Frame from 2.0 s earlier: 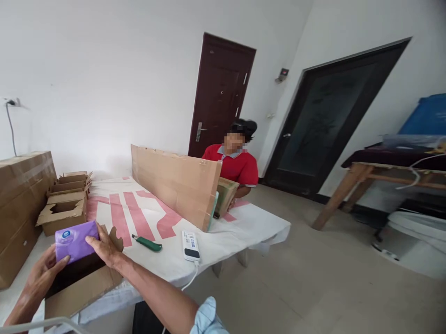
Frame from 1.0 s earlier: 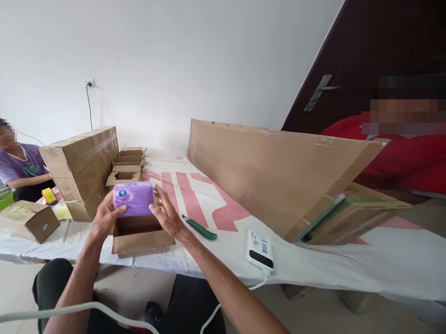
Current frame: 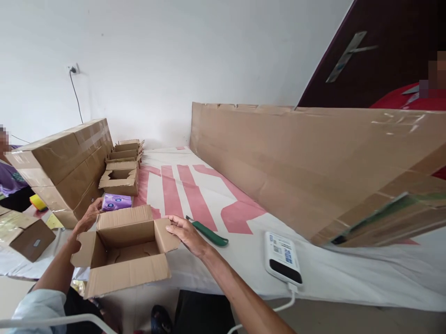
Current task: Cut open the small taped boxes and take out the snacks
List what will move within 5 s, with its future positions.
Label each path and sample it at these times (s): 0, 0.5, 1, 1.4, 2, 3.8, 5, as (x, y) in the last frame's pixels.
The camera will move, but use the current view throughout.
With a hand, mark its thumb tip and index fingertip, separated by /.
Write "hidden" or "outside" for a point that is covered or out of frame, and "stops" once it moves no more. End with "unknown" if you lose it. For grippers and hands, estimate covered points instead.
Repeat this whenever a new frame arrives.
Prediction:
purple packet: (117, 202) (122, 198) (121, 194) (123, 194) hidden hidden hidden
small open cardboard box: (127, 249) (128, 250) (129, 251) (126, 251) (115, 215) (112, 199) (116, 197)
left hand: (112, 213)/(110, 202) (122, 204)/(115, 195) (121, 198)/(113, 196) (95, 209)/(91, 203) (111, 233)/(116, 225) (118, 209)/(117, 214) (125, 221)/(125, 213)
right hand: (164, 226)/(160, 222) (166, 231)/(165, 231) (166, 233)/(165, 235) (167, 234)/(163, 232) (163, 232)/(161, 233) (165, 234)/(162, 235) (182, 228)/(181, 222)

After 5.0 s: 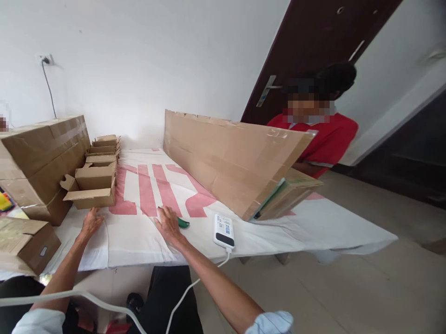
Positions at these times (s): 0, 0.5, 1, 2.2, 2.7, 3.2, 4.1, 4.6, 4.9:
green utility knife: (180, 222) (180, 222) (180, 222) (180, 222) (180, 222) (180, 222) (180, 222) (165, 221) (168, 217)
small taped cardboard box: (24, 246) (24, 246) (24, 246) (22, 255) (69, 248) (97, 250) (110, 247) stops
left hand: (102, 217)/(102, 210) (103, 243)/(108, 245) (103, 260)/(100, 275) (43, 254)/(33, 246) (37, 239)/(30, 235) (69, 250)/(68, 240) (83, 240)/(84, 235) stops
right hand: (155, 219)/(154, 213) (167, 221)/(165, 219) (167, 224)/(166, 220) (167, 225)/(166, 222) (167, 224)/(166, 223) (167, 224)/(167, 223) (167, 224)/(166, 223) (168, 225)/(167, 224) (168, 219)/(168, 222)

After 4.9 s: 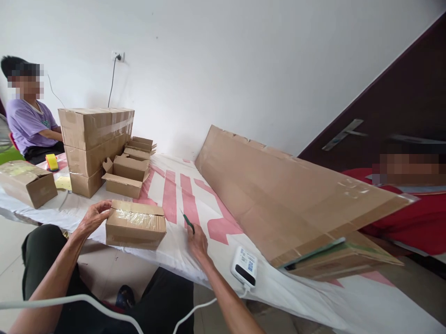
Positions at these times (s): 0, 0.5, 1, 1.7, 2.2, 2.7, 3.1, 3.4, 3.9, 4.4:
green utility knife: (189, 223) (164, 207) (157, 208) (134, 211) (131, 210) (128, 210) (124, 209) (125, 209) (134, 208) (153, 217)
right hand: (188, 224)/(186, 227) (166, 214)/(162, 221) (158, 212)/(156, 212) (141, 214)/(135, 214) (139, 212)/(132, 212) (138, 211)/(132, 212) (133, 209)/(130, 211) (135, 209)/(135, 211) (142, 208)/(139, 208) unknown

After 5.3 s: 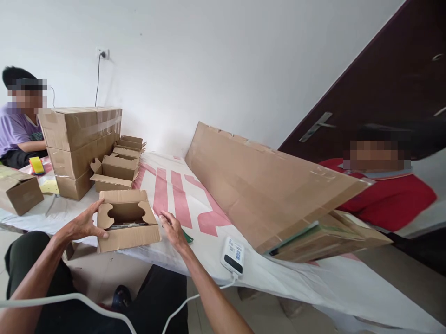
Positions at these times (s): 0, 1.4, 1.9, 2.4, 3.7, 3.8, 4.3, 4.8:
white Super Meal snack packets: (128, 225) (128, 225) (128, 225) (128, 225) (120, 232) (120, 231) (122, 225) (130, 213)
left hand: (108, 233)/(106, 197) (96, 208)/(99, 197) (114, 232)/(107, 206) (113, 231)/(106, 202) (111, 245)/(106, 221) (112, 245)/(107, 221) (114, 242)/(108, 217) (114, 238)/(106, 214)
right hand: (160, 217)/(158, 211) (162, 215)/(162, 205) (157, 218)/(146, 217) (157, 216)/(150, 211) (134, 235)/(131, 226) (134, 234)/(132, 230) (133, 224)/(132, 227) (139, 205)/(142, 213)

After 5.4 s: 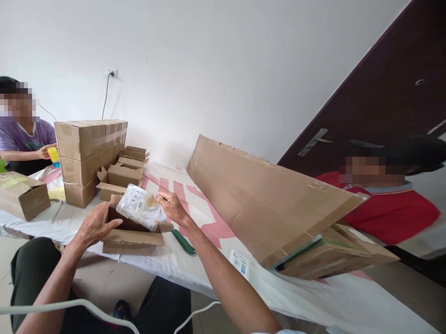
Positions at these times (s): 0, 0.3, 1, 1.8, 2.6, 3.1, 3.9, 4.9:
white Super Meal snack packets: (141, 207) (137, 211) (141, 199) (140, 192) (136, 192) (136, 192) (142, 187) (140, 190)
left hand: (120, 219)/(116, 204) (130, 215)/(130, 205) (140, 213)/(139, 199) (131, 201)/(128, 195) (129, 201)/(126, 196) (129, 201)/(125, 196) (133, 196)/(130, 190) unknown
right hand: (152, 194)/(163, 204) (145, 195)/(156, 204) (133, 216)/(136, 198) (149, 198)/(149, 195) (145, 195)/(147, 197) (147, 196)/(149, 199) (151, 194)/(151, 189) (144, 196)/(146, 193)

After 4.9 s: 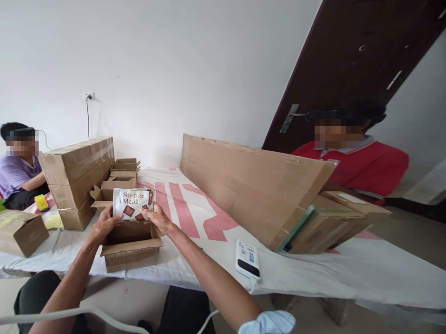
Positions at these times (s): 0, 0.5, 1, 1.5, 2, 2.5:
small taped cardboard box: (132, 246) (132, 237) (139, 243) stops
white Super Meal snack packets: (133, 204) (160, 189) (160, 190) (137, 190) (103, 187) (104, 202)
right hand: (137, 209)/(140, 205) (165, 198)/(167, 194) (165, 198)/(167, 194) (144, 195)/(143, 189) (153, 222)/(152, 215) (156, 223)/(157, 222)

